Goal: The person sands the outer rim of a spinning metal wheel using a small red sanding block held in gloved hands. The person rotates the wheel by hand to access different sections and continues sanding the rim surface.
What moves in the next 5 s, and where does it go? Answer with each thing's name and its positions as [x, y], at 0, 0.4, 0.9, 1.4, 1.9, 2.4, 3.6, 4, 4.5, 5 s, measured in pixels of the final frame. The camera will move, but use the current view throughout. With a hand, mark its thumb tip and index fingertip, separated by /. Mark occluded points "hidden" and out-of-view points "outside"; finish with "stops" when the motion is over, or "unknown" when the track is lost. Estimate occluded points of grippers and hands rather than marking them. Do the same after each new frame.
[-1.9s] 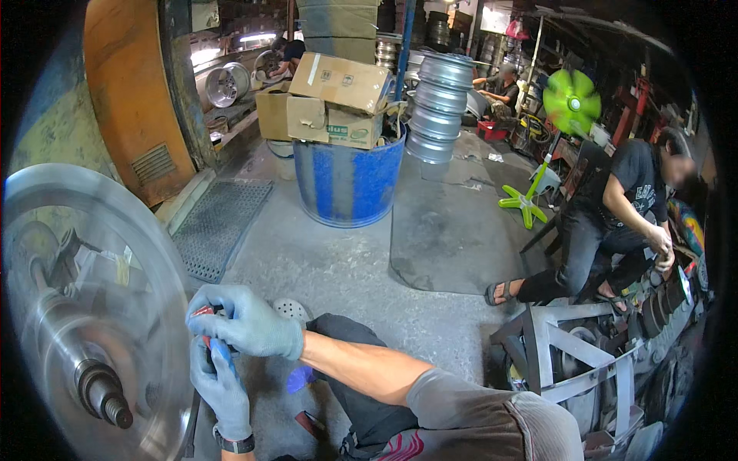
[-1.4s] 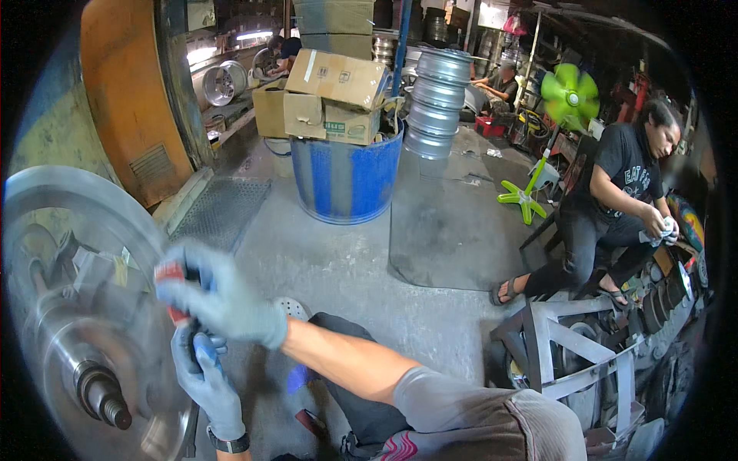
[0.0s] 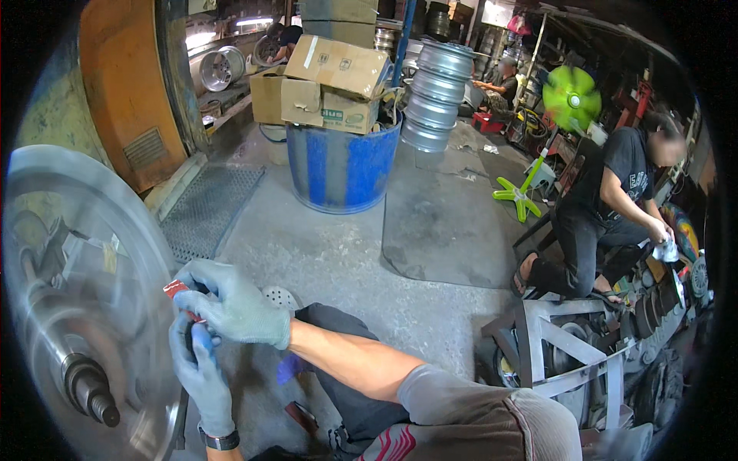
small red sanding block: [181, 298] [179, 320] [189, 327] [181, 329] [177, 322] [178, 312] [197, 245] [167, 199] [166, 212] [163, 219]
left hand: [191, 329]/[190, 311] [166, 332]/[168, 317] [171, 334]/[177, 328] [163, 337]/[164, 323] [174, 335]/[165, 318] [189, 336]/[192, 327] [261, 373]/[258, 364] [274, 381]/[269, 373] [280, 388]/[275, 376] [283, 387]/[277, 374]
right hand: [181, 301]/[179, 296] [184, 327]/[182, 313] [208, 340]/[203, 327] [191, 347]/[180, 329] [192, 334]/[182, 324] [189, 321]/[177, 310] [198, 248]/[195, 226] [165, 204]/[166, 176] [166, 216]/[167, 190] [162, 223]/[164, 200]

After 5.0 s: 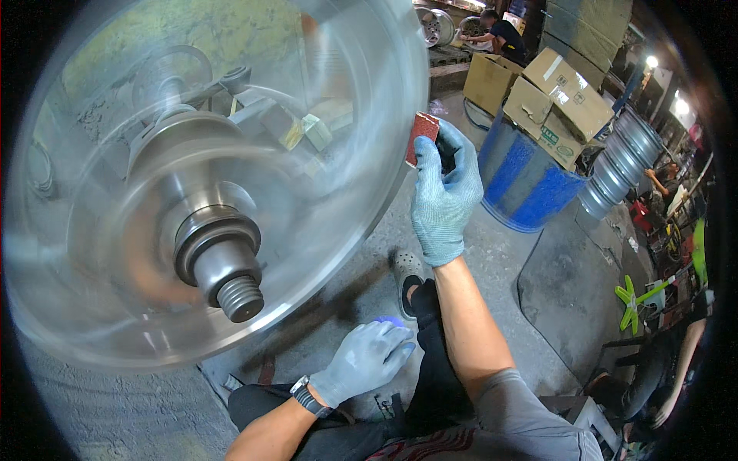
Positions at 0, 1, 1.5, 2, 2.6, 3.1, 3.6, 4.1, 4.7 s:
small red sanding block: [423, 138] [421, 139] [422, 137] [427, 140] [425, 141] [398, 135] [398, 137] [397, 138] [392, 154]
left hand: [408, 350]/[409, 335] [407, 349]/[409, 336] [406, 348]/[407, 336] [406, 347]/[408, 334] [409, 349]/[410, 337] [395, 350]/[396, 340] [391, 348]/[393, 340] [392, 349]/[393, 339] [402, 347]/[403, 335]
right hand: [421, 141]/[433, 122] [421, 140]/[431, 123] [424, 139]/[434, 121] [427, 141]/[434, 125] [428, 143]/[432, 126] [399, 147]/[407, 129] [398, 150]/[407, 131] [396, 151]/[404, 133] [389, 159]/[399, 142]

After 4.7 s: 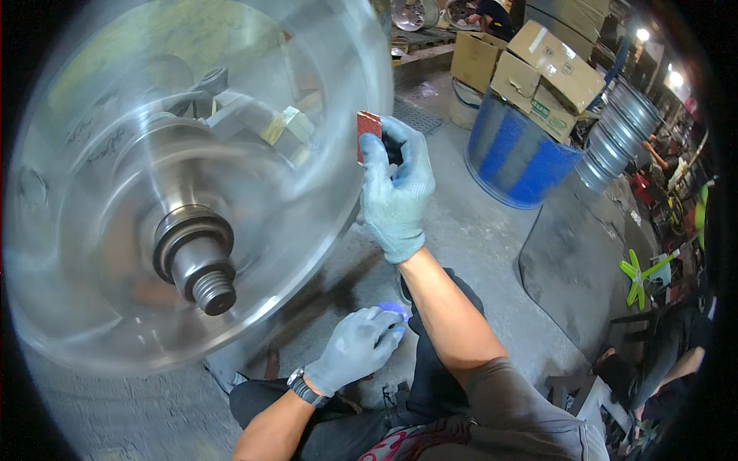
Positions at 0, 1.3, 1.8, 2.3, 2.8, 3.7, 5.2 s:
small red sanding block: [369, 136] [388, 127] [375, 131] [355, 139] [335, 144] [371, 129] [380, 128]
right hand: [366, 141]/[375, 123] [386, 128]/[393, 112] [371, 137]/[379, 118] [355, 146]/[359, 126] [337, 153]/[341, 132] [368, 135]/[374, 118] [378, 128]/[388, 114]

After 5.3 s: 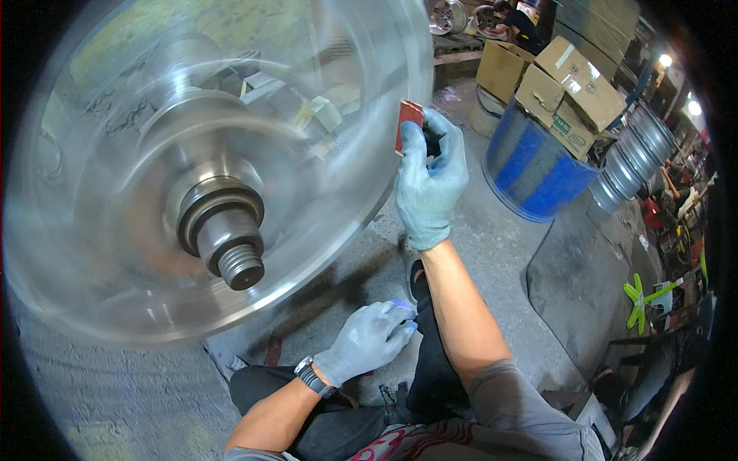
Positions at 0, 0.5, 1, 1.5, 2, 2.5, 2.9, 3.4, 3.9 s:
small red sanding block: [409, 126] [390, 130] [365, 134] [389, 127] [409, 119] [431, 113] [421, 116] [397, 122] [374, 129]
right hand: [407, 127]/[417, 114] [388, 137]/[393, 122] [366, 145]/[370, 125] [385, 137]/[390, 121] [405, 127]/[414, 111] [430, 112]/[435, 101] [421, 117]/[427, 105] [397, 130]/[403, 114] [373, 140]/[378, 120]

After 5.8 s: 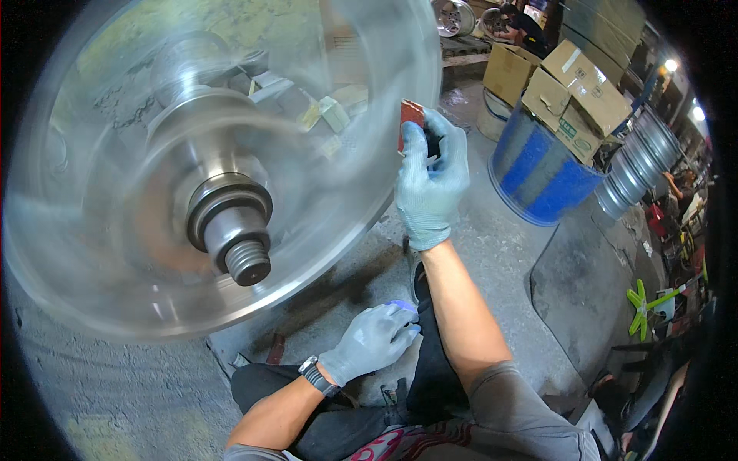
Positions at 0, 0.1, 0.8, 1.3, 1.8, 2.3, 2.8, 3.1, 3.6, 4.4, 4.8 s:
small red sanding block: [412, 123] [402, 125] [374, 135] [409, 123] [434, 116] [409, 122] [374, 132] [367, 134] [410, 119] [425, 119] [403, 123]
right hand: [409, 130]/[418, 113] [400, 134]/[407, 116] [371, 144]/[375, 124] [407, 130]/[415, 113] [431, 118]/[442, 106] [409, 128]/[415, 110] [373, 143]/[378, 122] [366, 147]/[371, 123] [409, 127]/[415, 109] [424, 122]/[431, 108] [402, 131]/[409, 114]

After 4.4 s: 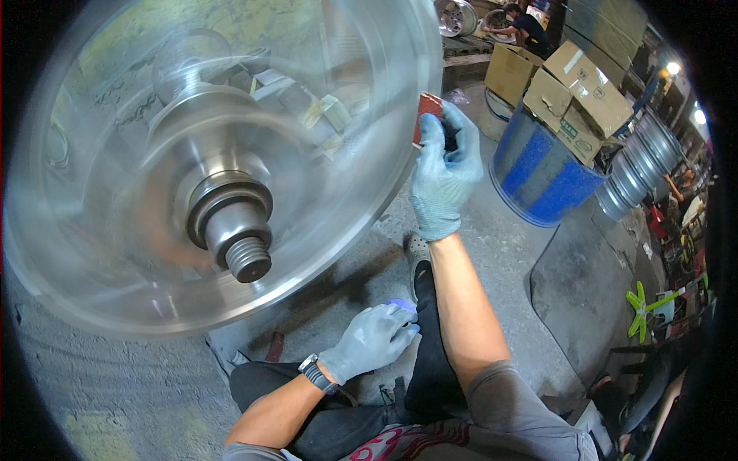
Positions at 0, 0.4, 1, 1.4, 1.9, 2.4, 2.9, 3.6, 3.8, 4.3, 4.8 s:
small red sanding block: [428, 118] [406, 121] [368, 133] [397, 125] [428, 115] [435, 114] [406, 123] [455, 134] [482, 141] [488, 165] [398, 223]
left hand: [411, 332]/[412, 317] [412, 331]/[412, 317] [413, 331]/[411, 317] [414, 331]/[412, 317] [412, 331]/[412, 318] [412, 331]/[412, 316] [413, 332]/[413, 317] [395, 320]/[394, 309] [389, 314]/[390, 303] [385, 314]/[385, 304] [383, 301]/[382, 280]
right hand: [427, 121]/[434, 107] [405, 129]/[412, 112] [369, 145]/[373, 122] [393, 135]/[399, 115] [427, 120]/[436, 105] [433, 117]/[441, 102] [407, 131]/[413, 113] [465, 131]/[461, 114] [501, 142]/[480, 121] [507, 156]/[486, 140] [398, 230]/[396, 219]

